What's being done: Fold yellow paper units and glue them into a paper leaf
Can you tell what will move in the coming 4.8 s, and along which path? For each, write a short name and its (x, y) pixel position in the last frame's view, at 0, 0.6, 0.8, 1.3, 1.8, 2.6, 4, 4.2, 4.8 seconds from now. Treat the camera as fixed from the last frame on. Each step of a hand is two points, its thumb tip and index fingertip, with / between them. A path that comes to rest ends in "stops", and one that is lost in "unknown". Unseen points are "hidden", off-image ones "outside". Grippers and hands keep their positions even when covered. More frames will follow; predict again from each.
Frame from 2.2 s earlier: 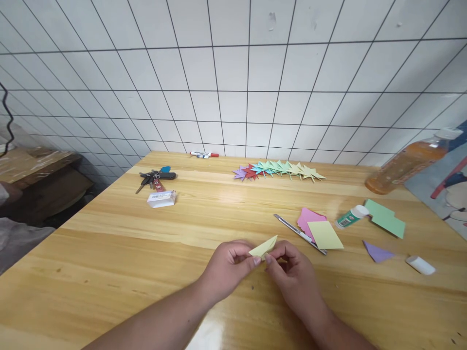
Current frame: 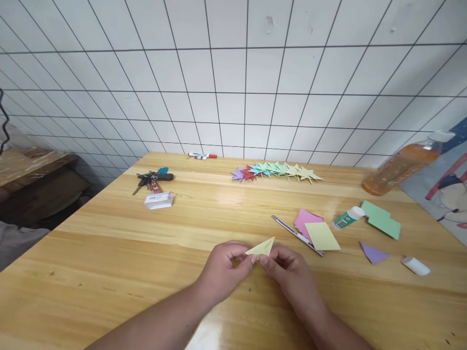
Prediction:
folded yellow paper: (262, 248) (258, 247) (262, 250) (259, 246) (260, 250) (257, 255) (257, 267) stops
right hand: (261, 257)/(265, 266) (262, 253)/(261, 260) (259, 255)/(261, 264) (260, 254)/(260, 257) (261, 254)/(265, 265) (257, 260)/(267, 273) (264, 259)/(259, 261) (265, 261)/(258, 269) (261, 258)/(256, 259)

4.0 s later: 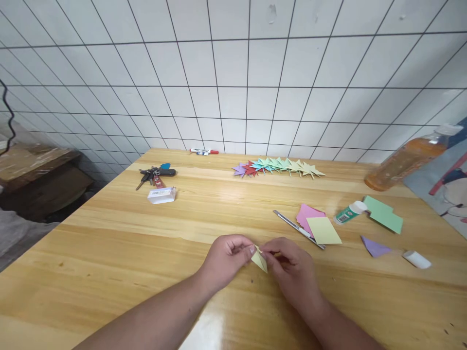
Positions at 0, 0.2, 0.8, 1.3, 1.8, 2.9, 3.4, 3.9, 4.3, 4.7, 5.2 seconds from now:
folded yellow paper: (259, 259) (257, 260) (258, 260) (257, 259) (255, 263) (255, 249) (253, 253) (256, 249) (256, 252) (256, 243) (251, 254)

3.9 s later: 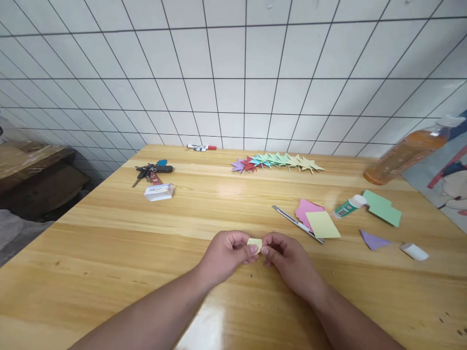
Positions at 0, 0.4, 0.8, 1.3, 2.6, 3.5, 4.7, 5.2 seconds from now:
left hand: (261, 246)/(257, 252) (261, 251)/(253, 257) (260, 244)/(254, 254) (253, 237)/(249, 247) (257, 243)/(256, 252) (254, 242)/(257, 240) (256, 243)/(257, 239) (255, 241)/(254, 230)
right hand: (261, 247)/(263, 253) (263, 243)/(265, 249) (260, 244)/(262, 249) (259, 248)/(262, 255) (267, 240)/(260, 231) (262, 243)/(257, 241) (266, 247)/(263, 234) (261, 251)/(256, 249)

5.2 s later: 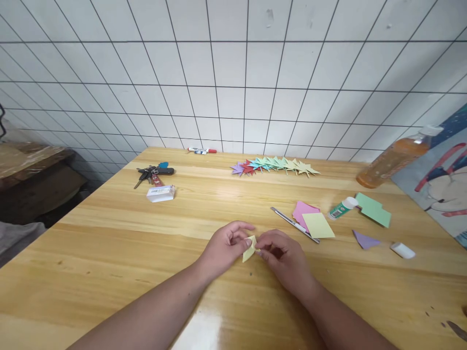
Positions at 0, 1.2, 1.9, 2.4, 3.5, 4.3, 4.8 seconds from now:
folded yellow paper: (250, 249) (249, 248) (251, 239) (253, 237) (254, 239) stops
left hand: (255, 240)/(254, 230) (257, 240)/(255, 232) (261, 248)/(255, 226) (261, 246)/(254, 225) (259, 244)/(254, 226) (260, 249)/(256, 228) (256, 245)/(249, 219)
right hand: (260, 249)/(255, 248) (258, 249)/(255, 250) (259, 245)/(259, 246) (262, 242)/(260, 243) (258, 244)/(258, 241) (261, 246)/(262, 249) (260, 252)/(267, 257)

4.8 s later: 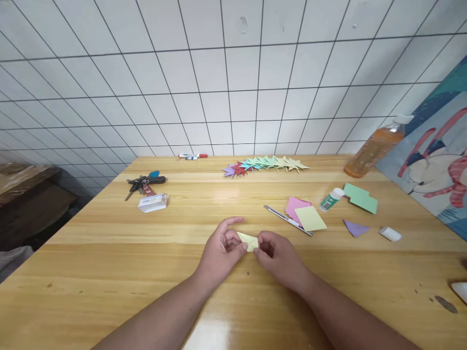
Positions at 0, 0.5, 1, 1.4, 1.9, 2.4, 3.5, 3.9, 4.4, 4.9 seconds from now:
folded yellow paper: (249, 241) (248, 242) (249, 239) (245, 236) (251, 249) (250, 243) (253, 248) (256, 255) (253, 242) (254, 244)
left hand: (250, 244)/(242, 220) (250, 237)/(248, 236) (243, 233)/(243, 214) (251, 241)/(252, 247) (254, 254)/(248, 265) (252, 248)/(249, 260) (255, 255)/(254, 261) (256, 256)/(251, 268) (253, 245)/(254, 253) (254, 247)/(256, 254)
right hand: (256, 251)/(262, 255) (256, 250)/(262, 253) (255, 247)/(262, 252) (260, 240)/(255, 228) (256, 239)/(256, 246) (257, 238)/(254, 237) (258, 239)/(259, 245) (257, 242)/(258, 250) (254, 250)/(251, 243) (253, 252)/(249, 247)

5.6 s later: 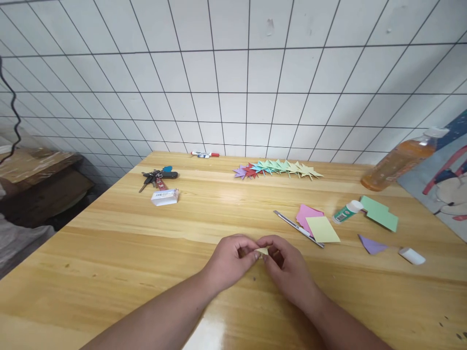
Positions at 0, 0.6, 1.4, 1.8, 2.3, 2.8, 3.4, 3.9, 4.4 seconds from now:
folded yellow paper: (262, 251) (259, 246) (255, 238) stops
left hand: (258, 252)/(260, 254) (257, 247)/(256, 249) (255, 239)/(256, 239) (257, 240)/(255, 242) (259, 244)/(257, 244) (261, 244)/(259, 244) (261, 246)/(258, 249) (265, 256)/(265, 246) (262, 253)/(263, 242)
right hand: (266, 256)/(258, 245) (269, 248)/(261, 240) (266, 250)/(259, 249) (268, 254)/(261, 251) (270, 250)/(263, 254) (269, 251)/(263, 256) (265, 250)/(261, 246) (265, 249)/(268, 254) (266, 249)/(263, 251)

